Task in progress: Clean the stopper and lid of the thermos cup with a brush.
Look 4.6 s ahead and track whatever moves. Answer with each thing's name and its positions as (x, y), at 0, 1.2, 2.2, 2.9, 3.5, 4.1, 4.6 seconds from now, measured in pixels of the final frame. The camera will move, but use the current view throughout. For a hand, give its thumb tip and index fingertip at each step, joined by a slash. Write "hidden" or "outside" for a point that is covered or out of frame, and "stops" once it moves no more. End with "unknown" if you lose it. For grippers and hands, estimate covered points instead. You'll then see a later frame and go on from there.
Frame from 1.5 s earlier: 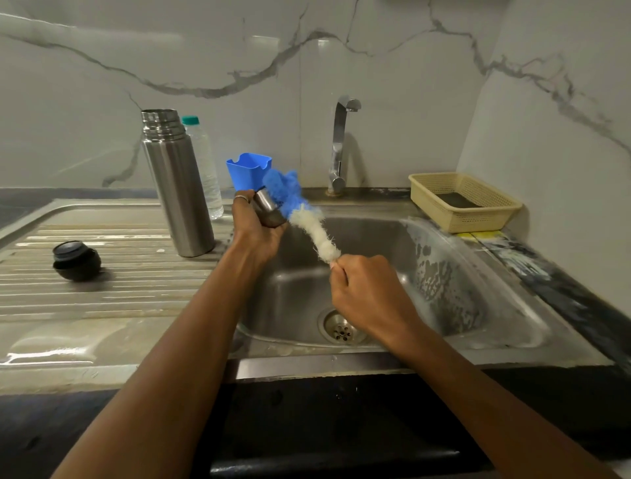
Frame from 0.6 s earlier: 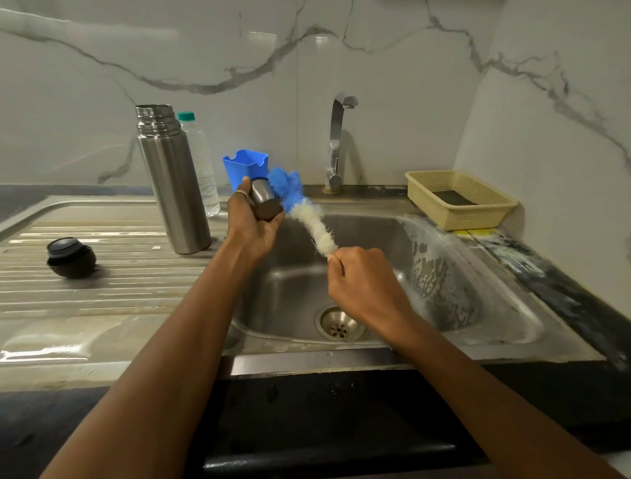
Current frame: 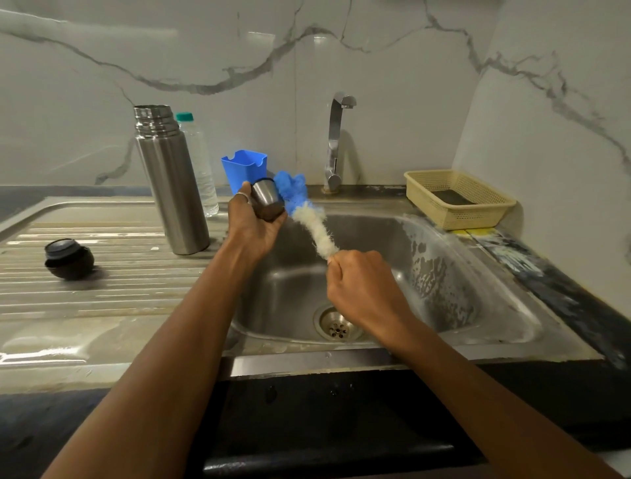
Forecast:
blue and white bottle brush: (313, 222) (300, 222) (329, 197) (334, 225) (332, 225) (328, 236) (330, 237)
small steel thermos lid cup: (266, 198) (256, 204) (267, 200) (282, 212) (279, 214) (282, 208) (284, 210)
left hand: (249, 185)/(265, 184) (237, 185)/(266, 182) (286, 191)/(269, 186) (279, 230)/(291, 194) (278, 228)/(287, 196) (278, 228)/(290, 198) (280, 230)/(293, 201)
right hand: (334, 259)/(339, 285) (327, 261)/(327, 279) (350, 232)/(353, 257) (378, 245)/(377, 244) (372, 243)/(370, 261) (354, 252)/(356, 273) (361, 246)/(356, 268)

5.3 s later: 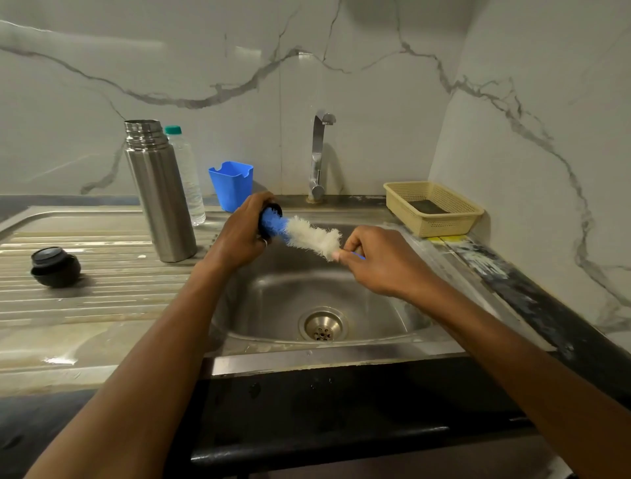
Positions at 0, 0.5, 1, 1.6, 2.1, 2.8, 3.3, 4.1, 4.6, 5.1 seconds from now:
blue and white bottle brush: (312, 237) (312, 243) (313, 239) (310, 237) (312, 238) (311, 238) (312, 242) (315, 230) (346, 238) (333, 225)
left hand: (267, 239)/(273, 203) (270, 244)/(275, 213) (269, 240)/(272, 209) (267, 237)/(268, 205) (268, 237)/(268, 204) (271, 238)/(271, 206) (272, 237)/(272, 204) (274, 244)/(277, 211) (266, 244)/(263, 209) (286, 229)/(263, 199)
right hand: (337, 252)/(352, 261) (347, 250)/(352, 253) (347, 245)/(357, 257) (339, 252)/(359, 259) (344, 246)/(368, 270) (345, 247)/(362, 270) (350, 246)/(357, 271) (366, 239)/(362, 239) (386, 242)/(393, 264) (362, 254)/(357, 274)

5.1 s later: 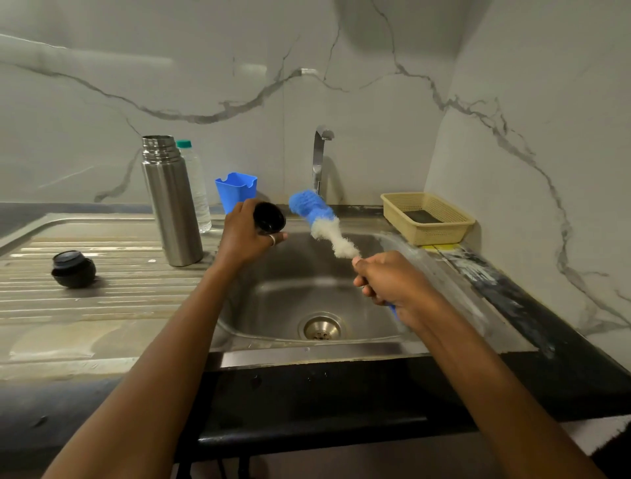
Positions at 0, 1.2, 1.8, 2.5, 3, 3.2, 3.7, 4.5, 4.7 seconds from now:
blue and white bottle brush: (330, 232) (273, 241) (270, 244) (267, 243) (271, 219) (258, 158) (250, 144) (247, 161) (250, 165)
small steel thermos lid cup: (268, 218) (134, 242) (143, 249) (138, 255) (134, 259) stops
left hand: (287, 236)/(266, 208) (150, 250)/(105, 240) (153, 258)/(116, 252) (155, 245)/(118, 246) (229, 241)/(212, 234) (253, 242)/(242, 235) (259, 246)/(253, 242) (256, 247)/(248, 246) (256, 248)/(249, 246)
right hand: (356, 260)/(352, 278) (269, 275)/(264, 291) (264, 275)/(259, 290) (263, 272)/(258, 290) (280, 249)/(280, 260) (285, 167)/(284, 158) (246, 94)/(246, 91) (237, 121)/(235, 119) (245, 128)/(244, 128)

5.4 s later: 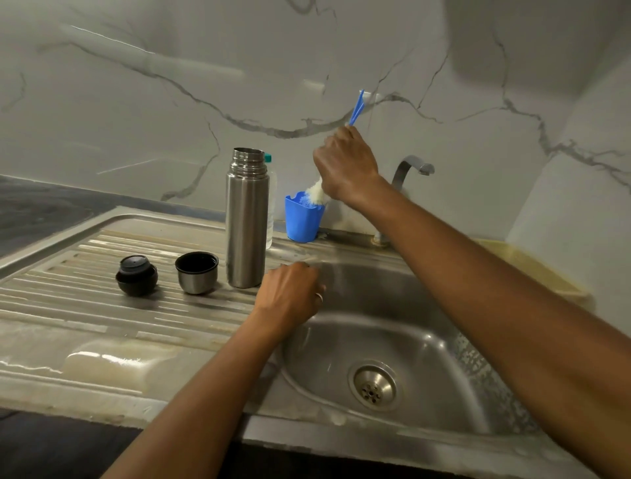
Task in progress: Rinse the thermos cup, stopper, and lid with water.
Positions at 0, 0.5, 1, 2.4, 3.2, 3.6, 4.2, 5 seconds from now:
tall steel thermos body: (246, 219) (246, 219) (246, 219) (408, 298) (400, 307) (396, 297) (385, 296) (389, 278)
left hand: (321, 281)/(310, 279) (303, 283)/(294, 275) (274, 240)/(251, 219) (371, 237)/(381, 222) (382, 231)/(395, 218) (374, 234)/(384, 221) (402, 276)/(381, 282) (403, 287)/(385, 279)
right hand: (333, 166)/(333, 160) (321, 268)/(325, 273) (281, 250)/(291, 264) (396, 258)/(417, 251) (382, 267)/(405, 267) (384, 257)/(403, 255) (401, 246)/(387, 270) (385, 241)/(393, 253)

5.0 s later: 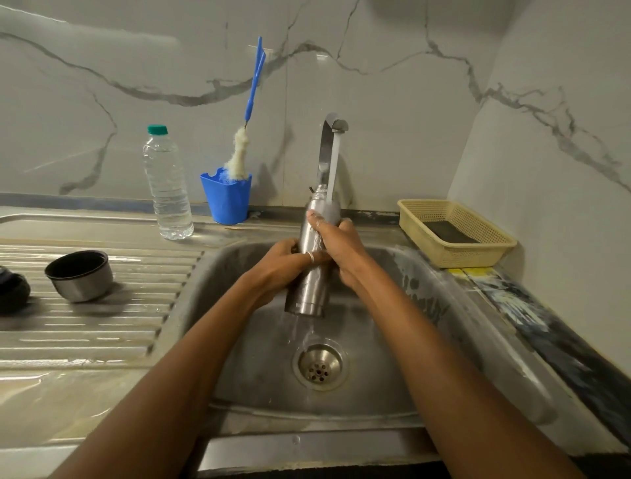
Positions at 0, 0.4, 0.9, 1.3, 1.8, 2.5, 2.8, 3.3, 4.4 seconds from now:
tall steel thermos body: (314, 253) (311, 249) (312, 256) (319, 278) (313, 273) (302, 250) (303, 235) (309, 235) (322, 284)
left hand: (330, 261)/(315, 253) (313, 247)/(306, 255) (327, 272)/(308, 244) (290, 259)/(300, 240) (323, 304)/(307, 276) (287, 229)/(261, 202) (300, 208)/(263, 179) (293, 257)/(275, 244) (304, 203)/(317, 205)
right hand: (307, 213)/(322, 225) (309, 210)/(320, 218) (305, 213)/(316, 215) (296, 246)/(318, 224) (304, 230)/(316, 231) (329, 252)/(328, 258) (332, 255)/(324, 261) (345, 214)/(355, 213) (304, 261)/(319, 236)

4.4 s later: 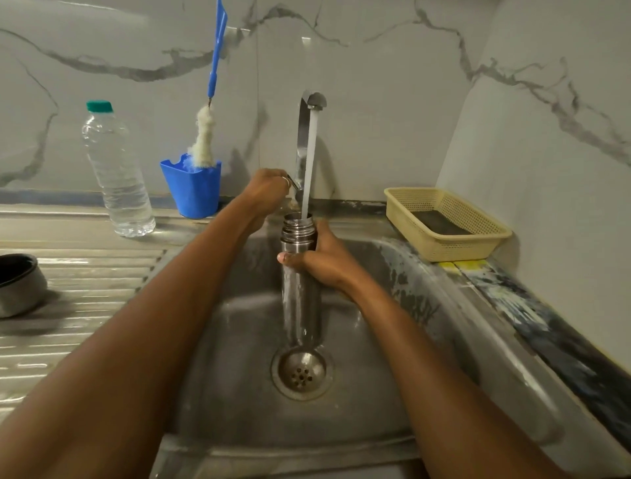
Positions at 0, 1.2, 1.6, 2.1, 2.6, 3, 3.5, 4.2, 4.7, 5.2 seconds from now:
tall steel thermos body: (301, 283) (286, 257) (291, 236) (280, 256) (233, 204) outside outside outside outside outside
left hand: (281, 193)/(295, 194) (274, 187)/(290, 220) (306, 277)/(301, 225) (301, 227)/(271, 198) (256, 148)/(215, 130) (50, 124)/(9, 75) outside outside outside outside
right hand: (281, 258)/(298, 229) (303, 243)/(299, 258) (305, 248)/(293, 275) (310, 270)/(290, 269) (204, 262)/(243, 211) outside outside outside outside outside

